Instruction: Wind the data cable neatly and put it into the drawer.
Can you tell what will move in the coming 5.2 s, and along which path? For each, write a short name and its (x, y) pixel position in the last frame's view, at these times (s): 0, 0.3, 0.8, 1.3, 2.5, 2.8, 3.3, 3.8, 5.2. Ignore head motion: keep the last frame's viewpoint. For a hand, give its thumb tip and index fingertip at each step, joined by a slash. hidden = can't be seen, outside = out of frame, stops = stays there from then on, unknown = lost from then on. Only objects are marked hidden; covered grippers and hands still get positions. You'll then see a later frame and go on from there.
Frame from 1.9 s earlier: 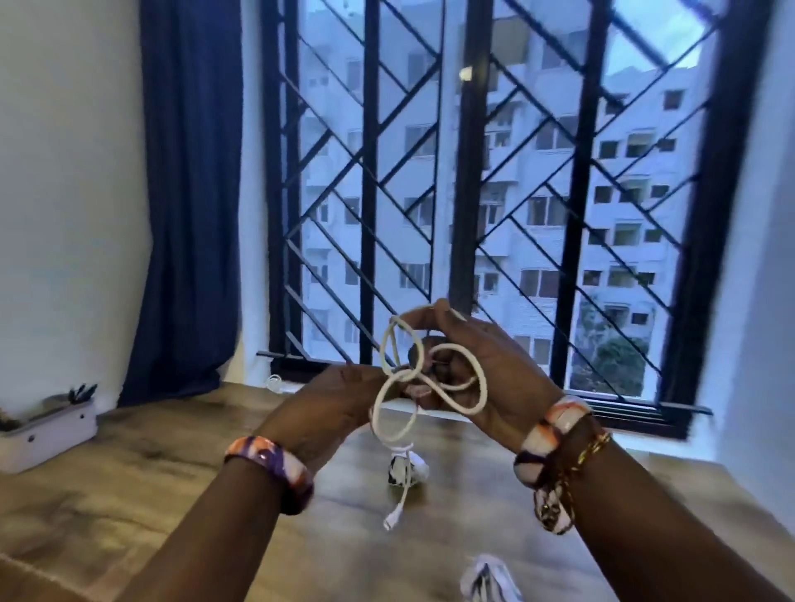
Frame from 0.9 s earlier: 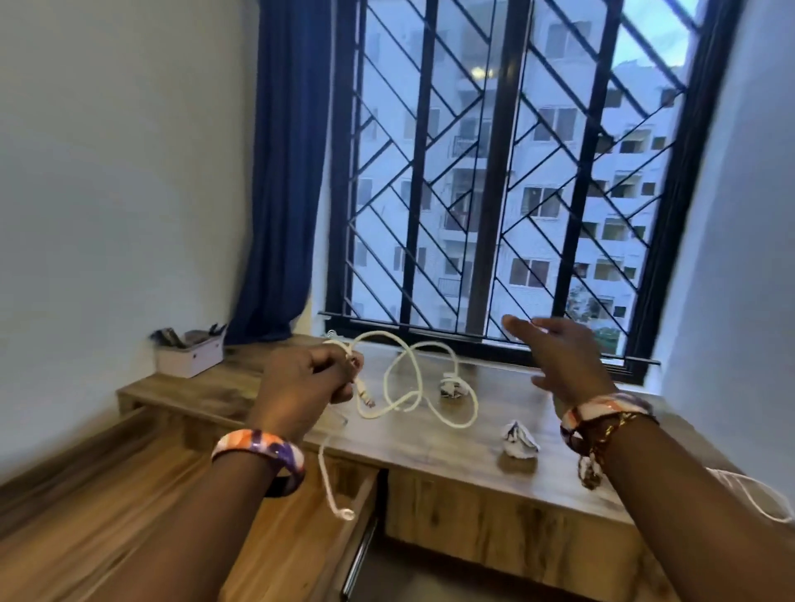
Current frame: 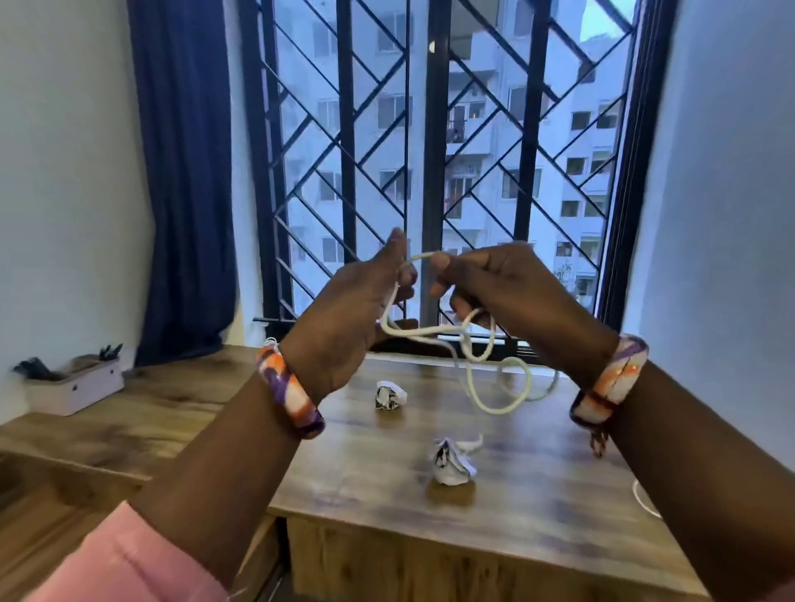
white data cable: (472, 348) (464, 270) (417, 243) (379, 285) (240, 211) (4, 284) outside (136, 250) (359, 185)
left hand: (405, 237)/(424, 281) (362, 251)/(374, 265) (300, 236)/(301, 251) (354, 190)/(359, 208) outside outside outside outside (348, 187)/(352, 219)
right hand: (433, 250)/(430, 294) (520, 215)/(503, 239) (570, 225)/(566, 220) (440, 227)/(435, 233) (365, 248)/(345, 247) (63, 308)/(143, 334) (93, 188)/(118, 245) (181, 277)/(214, 309) (364, 170)/(369, 178)

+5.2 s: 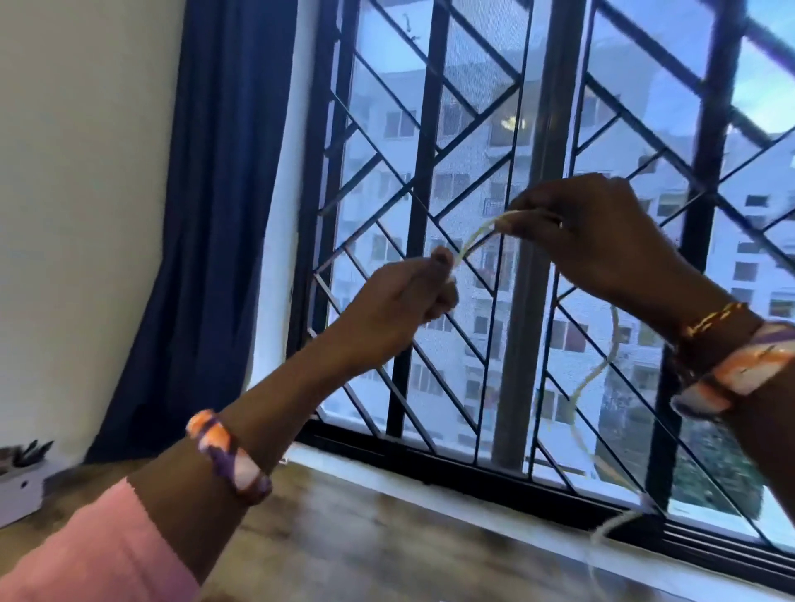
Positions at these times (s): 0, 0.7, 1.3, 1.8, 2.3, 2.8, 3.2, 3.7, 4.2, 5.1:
white data cable: (478, 236) (408, 272) hidden hidden hidden hidden hidden hidden (681, 508) (513, 367)
left hand: (456, 237)/(451, 306) (246, 116)/(262, 155) unknown
right hand: (492, 204)/(495, 224) (511, 310)/(529, 366) (506, 589)/outside unknown

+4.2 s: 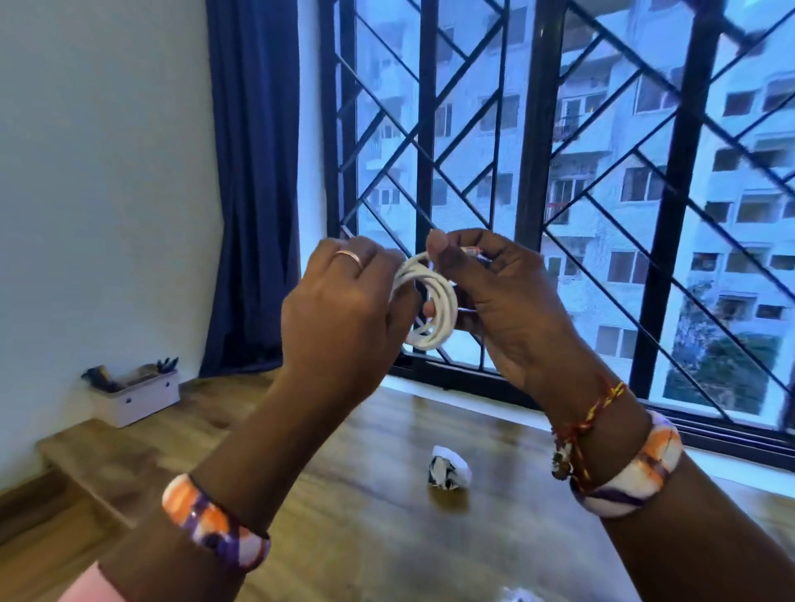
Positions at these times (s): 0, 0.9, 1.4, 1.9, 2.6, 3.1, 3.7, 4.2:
white data cable: (427, 302) (466, 278) (434, 306) (359, 381) hidden hidden hidden hidden
left hand: (405, 273)/(391, 262) (461, 267)/(458, 277) (437, 275)/(453, 297) (364, 319)/(394, 364) unknown
right hand: (425, 238)/(427, 256) (468, 280)/(458, 285) (432, 300)/(433, 286) (351, 377)/(351, 334) unknown

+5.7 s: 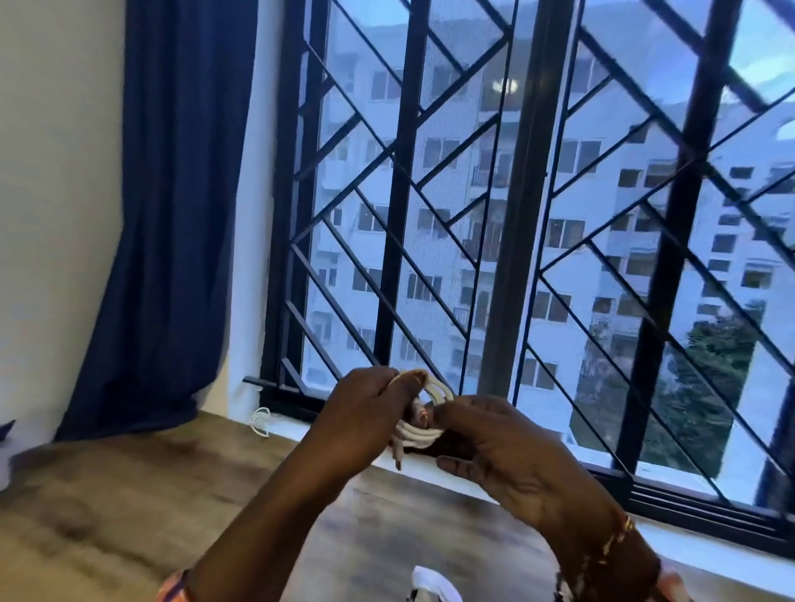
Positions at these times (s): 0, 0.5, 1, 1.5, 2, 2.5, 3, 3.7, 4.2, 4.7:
white data cable: (419, 413) (388, 407) (346, 539) hidden outside outside outside stops
white data cable: outside outside outside outside outside outside outside outside outside (525, 555)
left hand: (416, 358)/(419, 403) (389, 346)/(412, 381) (338, 521)/(340, 512) unknown
right hand: (416, 418)/(413, 434) (383, 379)/(376, 365) (347, 499)/(350, 489) unknown

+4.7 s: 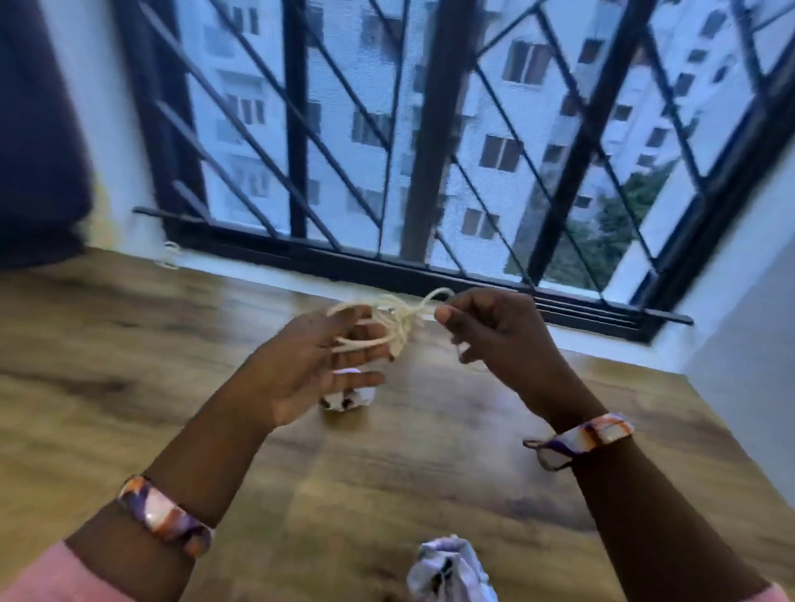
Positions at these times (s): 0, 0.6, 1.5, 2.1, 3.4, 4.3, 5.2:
white data cable: (391, 323) outside hidden hidden hidden hidden outside
left hand: (369, 317)/(383, 321) (9, 382)/(10, 346) unknown
right hand: (434, 310)/(438, 327) (127, 362)/(89, 371) unknown

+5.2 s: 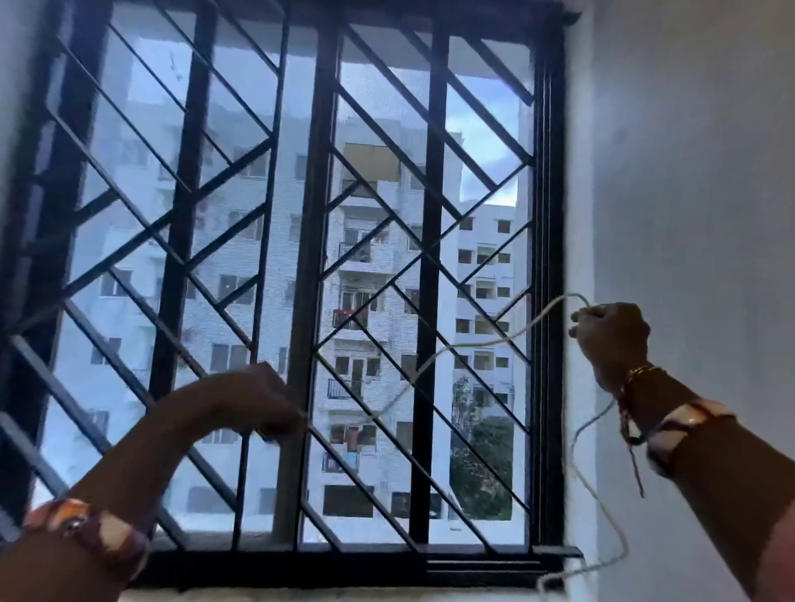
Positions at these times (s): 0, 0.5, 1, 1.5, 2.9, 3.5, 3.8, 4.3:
white data cable: (484, 344) (466, 339) (578, 315) hidden hidden hidden hidden outside
left hand: (305, 440)/(294, 450) (311, 270)/(325, 259) (289, 429)/(271, 473) unknown
right hand: (583, 314)/(572, 321) (567, 377)/(559, 383) (688, 291)/(642, 307) unknown

